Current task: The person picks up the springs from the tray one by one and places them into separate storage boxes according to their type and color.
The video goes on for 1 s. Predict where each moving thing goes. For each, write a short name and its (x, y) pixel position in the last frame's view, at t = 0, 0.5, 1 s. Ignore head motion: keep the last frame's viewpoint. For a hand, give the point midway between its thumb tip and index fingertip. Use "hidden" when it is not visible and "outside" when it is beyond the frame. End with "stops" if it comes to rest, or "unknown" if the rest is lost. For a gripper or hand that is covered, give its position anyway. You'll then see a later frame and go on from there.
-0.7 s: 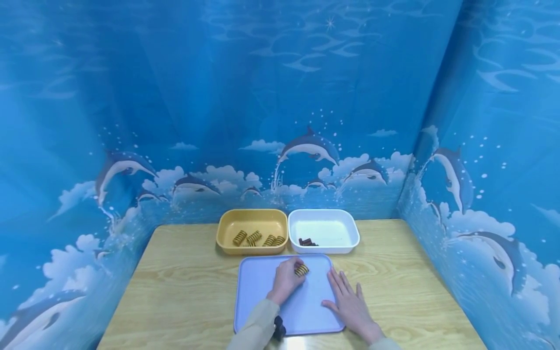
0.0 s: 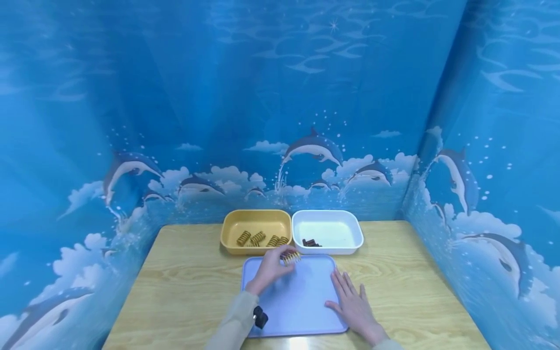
yellow coil spring: (291, 258) (267, 249) hidden
left hand: (295, 259) (271, 250) unknown

